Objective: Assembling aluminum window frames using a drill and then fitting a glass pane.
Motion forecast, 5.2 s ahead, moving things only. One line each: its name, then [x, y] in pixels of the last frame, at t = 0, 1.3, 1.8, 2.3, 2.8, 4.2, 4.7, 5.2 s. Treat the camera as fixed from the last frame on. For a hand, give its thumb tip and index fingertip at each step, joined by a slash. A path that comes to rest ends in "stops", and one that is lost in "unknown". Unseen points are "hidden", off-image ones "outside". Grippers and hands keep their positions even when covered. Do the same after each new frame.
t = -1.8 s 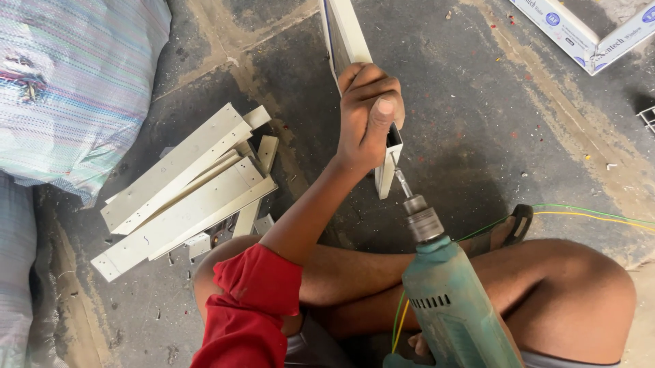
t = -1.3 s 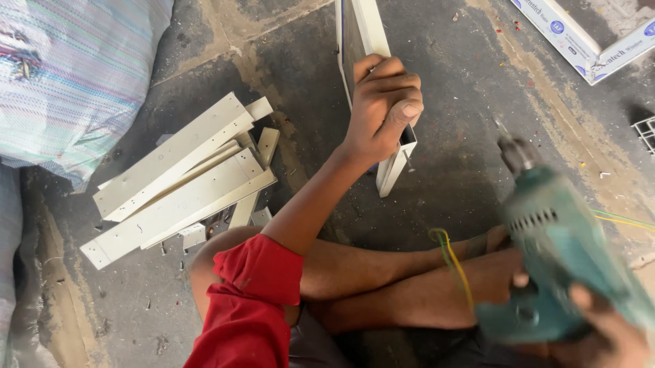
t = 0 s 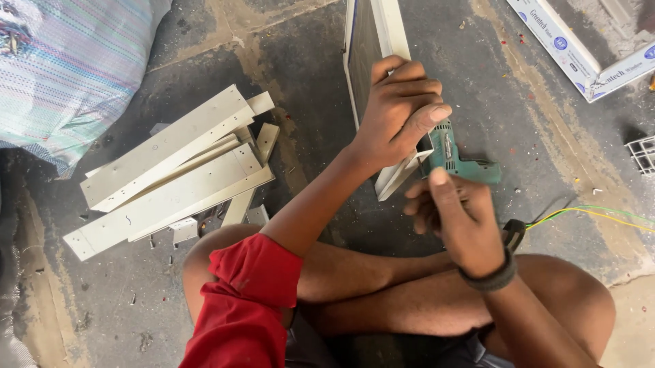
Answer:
aluminum window frame with glass pane: [368, 49] [377, 49] [367, 60] [361, 70] [360, 72] [364, 76] [377, 70] [374, 81]
white aluminum frame rail: [400, 172] [410, 173] [408, 173] [408, 168] [415, 166] [418, 175] stops
black-handled screwdriver: hidden [453, 188] [448, 174] [452, 193] [454, 183] [468, 185] [471, 184] [381, 219]
left hand: [442, 107]/[435, 118] [431, 169]/[449, 133] [434, 164]/[449, 131] [436, 164]/[447, 134] [431, 167]/[447, 136] [439, 193]/[487, 137] [445, 188]/[469, 151] [449, 183]/[473, 145]
right hand: [440, 168]/[418, 191] [442, 174]/[445, 175] [441, 169]/[438, 185] [458, 167]/[445, 191] [445, 175]/[453, 181] [464, 188]/[475, 193] [477, 191]/[491, 186] [375, 219]/[383, 213]

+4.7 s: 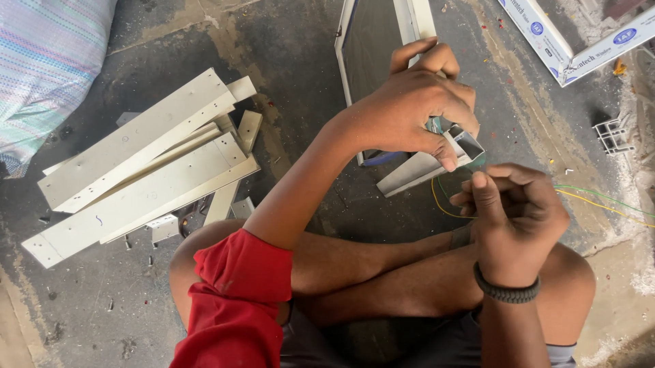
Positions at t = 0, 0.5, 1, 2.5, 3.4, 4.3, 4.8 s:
aluminum window frame with glass pane: [379, 53] [375, 66] [376, 57] [341, 58] [403, 83] [480, 191] [479, 88]
white aluminum frame rail: [426, 167] [430, 159] [451, 158] [391, 221] stops
black-handled screwdriver: [475, 174] [372, 210] hidden hidden hidden hidden hidden
left hand: [447, 178]/[471, 140] [451, 172]/[476, 134] [458, 169]/[459, 127] [349, 36]/outside [304, 0]/[294, 2] [473, 41]/[422, 63] [428, 7]/outside
right hand: [481, 180]/[494, 175] [366, 211]/[373, 204] [412, 174]/[427, 168] [317, 155]/[354, 98] [419, 111]/[423, 102] [554, 255]/[577, 217] [550, 104]/[557, 89]

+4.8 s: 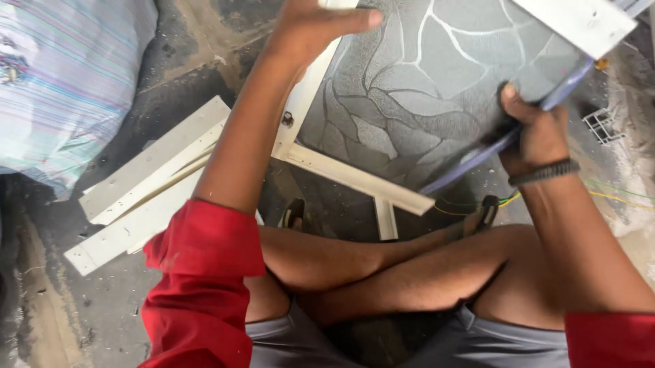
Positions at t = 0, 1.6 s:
aluminum window frame with glass pane: [435, 82] [343, 60]
left hand: [373, 19]/outside [327, 99]/[329, 102]
right hand: [503, 90]/[512, 77] [431, 168]/[452, 129]

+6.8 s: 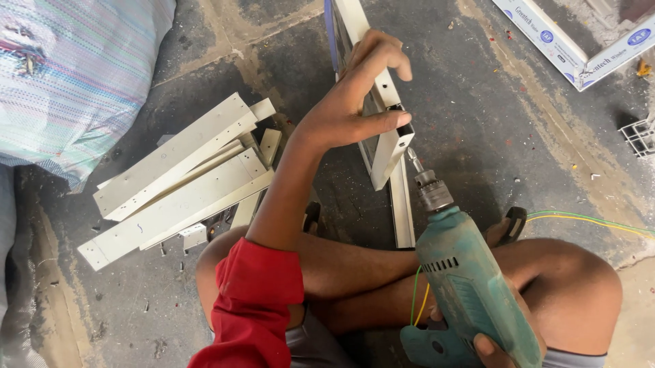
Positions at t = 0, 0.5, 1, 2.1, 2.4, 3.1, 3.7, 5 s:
aluminum window frame with glass pane: [358, 66] [360, 62] [373, 69] [372, 75] stops
left hand: [403, 124]/[407, 94] [417, 137]/[398, 127] [445, 134]/[386, 156] [420, 128]/[399, 143] [420, 130]/[399, 145] [421, 132]/[399, 144] [414, 129]/[399, 140] [410, 131]/[396, 138]

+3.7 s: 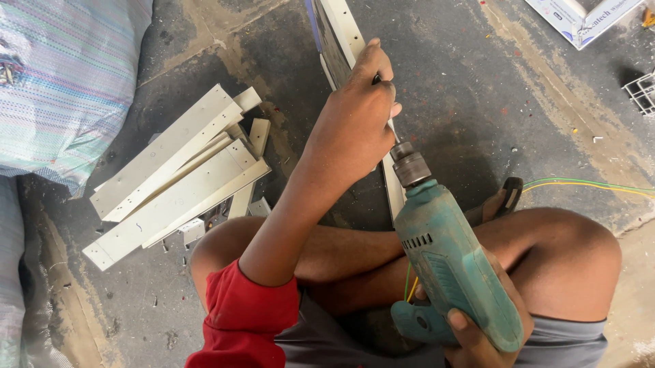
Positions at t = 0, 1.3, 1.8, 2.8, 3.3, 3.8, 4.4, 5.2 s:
teal electric drill: [449, 258] [447, 258] [450, 258] [449, 263] [451, 267] [449, 268] [513, 263] [478, 97]
aluminum window frame with glass pane: [339, 54] [338, 56] [339, 55] [338, 53] [337, 53] [336, 52] [340, 50] [331, 28]
left hand: [390, 108]/[374, 121] [386, 111]/[372, 119] [389, 108]/[374, 118] [389, 107]/[375, 116] [389, 108]/[372, 120] [389, 108]/[374, 115] [392, 105]/[374, 114] [400, 101]/[379, 108]
right hand: [456, 308]/[465, 245] [452, 304]/[459, 246] [457, 309]/[471, 252] [470, 313]/[472, 277] [460, 315]/[465, 262] [455, 296]/[455, 271] [545, 300]/[535, 284] [503, 94]/[484, 91]

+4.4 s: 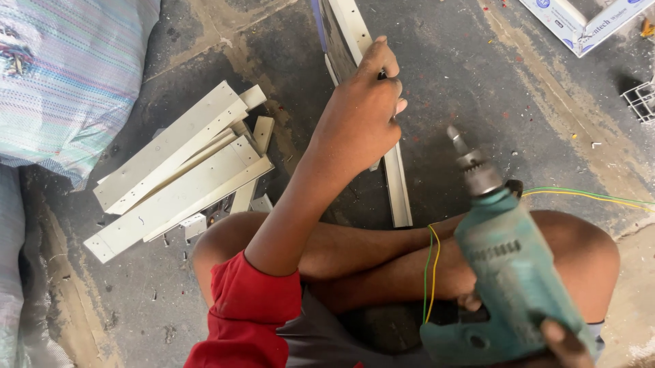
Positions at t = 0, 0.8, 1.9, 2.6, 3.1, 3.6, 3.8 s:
teal electric drill: [509, 266] [475, 103] [475, 112] stops
aluminum window frame with glass pane: [345, 53] [337, 32] [331, 35] [332, 51] [338, 52] [335, 41] [343, 46]
left hand: [394, 107]/[377, 116] [403, 104]/[382, 110] [377, 69]/[390, 74] [406, 68]/[391, 62] [384, 53]/[323, 28] [379, 99]/[356, 60] [410, 130]/[364, 78]
right hand: [540, 303]/[530, 288] [500, 101]/[481, 97] [396, 130]/[404, 150] [354, 170]/[365, 190] [355, 167]/[383, 132] outside [359, 52]/[399, 44]

